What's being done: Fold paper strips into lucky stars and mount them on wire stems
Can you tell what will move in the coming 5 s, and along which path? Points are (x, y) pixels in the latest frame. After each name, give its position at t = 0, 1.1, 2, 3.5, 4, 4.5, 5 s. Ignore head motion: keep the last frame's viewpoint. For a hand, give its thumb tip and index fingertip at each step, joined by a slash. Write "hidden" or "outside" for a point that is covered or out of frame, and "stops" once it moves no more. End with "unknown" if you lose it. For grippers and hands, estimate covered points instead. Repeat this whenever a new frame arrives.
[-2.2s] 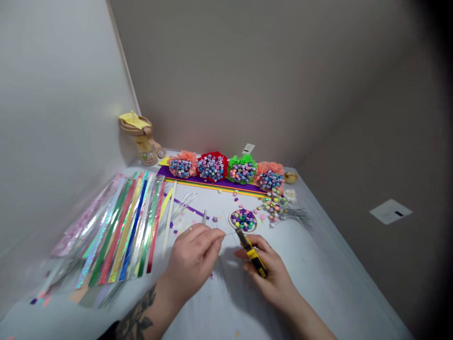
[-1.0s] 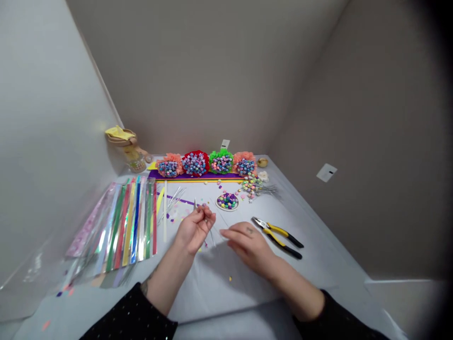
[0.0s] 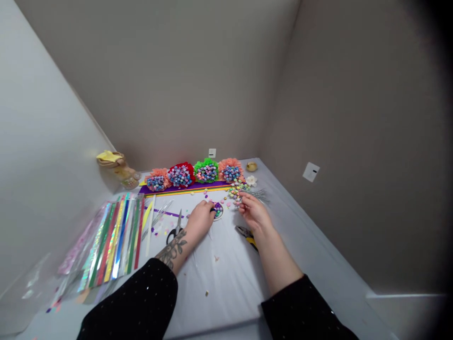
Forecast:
thin silver wire stem: hidden (208, 263) (214, 268) (224, 262) (213, 268) (205, 263) (204, 264)
left hand: (215, 213)/(217, 211) (191, 224)/(192, 223) (194, 227)/(197, 226) (195, 230)/(199, 229) stops
right hand: (239, 198)/(240, 194) (195, 231)/(199, 237) (197, 240)/(200, 241) (200, 240)/(203, 241) (202, 240)/(203, 245) (195, 238)/(199, 242) (195, 238)/(200, 241)

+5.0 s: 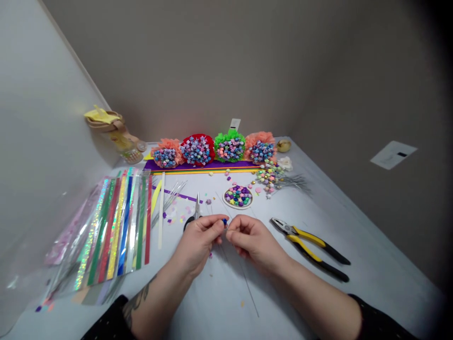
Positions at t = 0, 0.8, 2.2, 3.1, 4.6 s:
blue paper star: (224, 222) (228, 226) (228, 225) (229, 230) (230, 231)
thin silver wire stem: (244, 272) (245, 263) (250, 262) (250, 260) (234, 236)
left hand: (226, 222)/(227, 219) (229, 225)/(231, 222) (228, 225)/(232, 223) (232, 228)/(235, 230) (229, 235)/(231, 233)
right hand: (226, 234)/(233, 237) (230, 233)/(234, 236) (229, 232)/(235, 237) (230, 237)/(235, 240) (241, 239)/(238, 247)

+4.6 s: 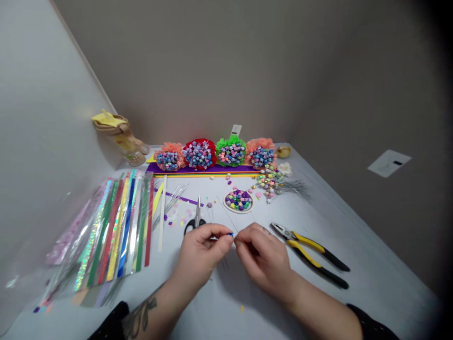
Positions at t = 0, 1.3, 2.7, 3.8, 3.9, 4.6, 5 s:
blue paper star: (231, 234) (229, 233) (231, 235) (260, 213) (268, 208) (272, 198) (279, 201)
thin silver wire stem: (235, 239) (235, 238) (266, 218) hidden hidden (253, 208) (250, 216)
left hand: (230, 238)/(231, 237) (222, 231)/(228, 231) (225, 239)/(230, 241) (220, 235)/(225, 239) (220, 234)/(225, 239) (222, 231)/(226, 238) (230, 233)/(228, 241)
right hand: (242, 242)/(239, 250) (237, 241)/(238, 244) (235, 231)/(236, 235) (261, 215)/(256, 213) (270, 210)/(264, 208) (250, 213)/(249, 214) (247, 218)/(246, 223)

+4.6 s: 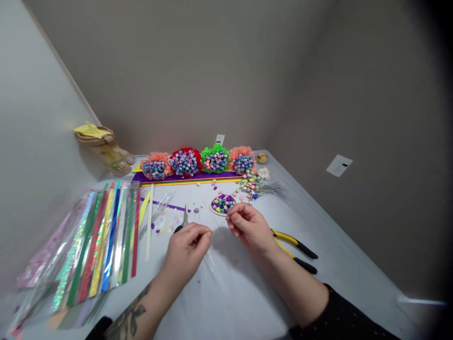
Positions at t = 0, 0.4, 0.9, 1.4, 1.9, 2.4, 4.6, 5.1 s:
blue paper star: (250, 199) (256, 202) (259, 204) (257, 204) (259, 209) hidden hidden hidden
thin silver wire stem: (234, 210) (232, 217) (233, 220) (229, 223) (224, 225) (213, 229) hidden hidden
left hand: (208, 234)/(212, 239) (215, 235)/(213, 243) (216, 234)/(214, 242) (210, 233)/(214, 235) (210, 231)/(214, 235) (210, 232)/(215, 237) (182, 218)/(187, 219) (194, 233)/(201, 227)
right hand: (232, 214)/(231, 216) (229, 219)/(229, 224) (231, 219)/(232, 222) (229, 219)/(231, 221) (229, 221)/(230, 223) (220, 223)/(220, 226) unknown

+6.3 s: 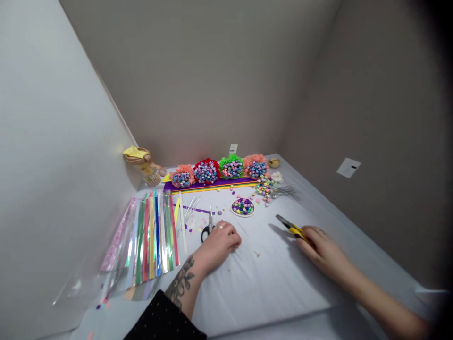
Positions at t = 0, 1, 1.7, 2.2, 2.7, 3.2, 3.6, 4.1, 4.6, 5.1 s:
yellow and black pliers: (297, 233) (249, 229) (248, 231) (252, 225) (255, 221) (257, 222) (251, 227) (250, 230) stops
thin silver wire stem: (240, 246) (221, 216) (197, 211) (221, 223) (234, 225) (241, 228) (223, 219) stops
left hand: (235, 242)/(238, 250) (217, 220)/(220, 219) (196, 211)/(192, 212) (210, 215)/(206, 214) (225, 220)/(229, 225) (236, 237)/(240, 236) (219, 221)/(222, 225) stops
right hand: (298, 240)/(300, 242) (247, 240)/(244, 238) (243, 240)/(240, 239) (245, 231)/(247, 235) (248, 226)/(250, 230) (250, 231)/(251, 235) (249, 237)/(245, 236) (248, 239)/(245, 239) stops

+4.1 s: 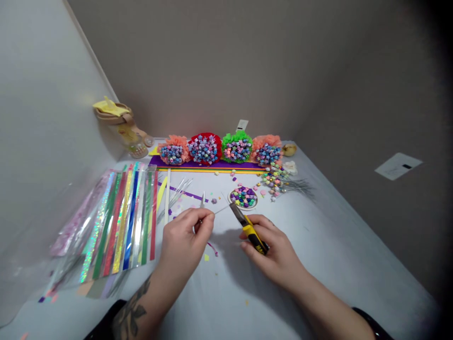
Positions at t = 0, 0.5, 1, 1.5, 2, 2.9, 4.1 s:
yellow and black pliers: (250, 231) (249, 232) (248, 232) (249, 239) (260, 230) (251, 234) (255, 234)
right hand: (246, 243)/(241, 241) (244, 244)/(241, 243) (244, 244)/(239, 241) (246, 261)/(244, 262) (248, 246)/(241, 232) (246, 241)/(241, 231) (245, 241)/(241, 229)

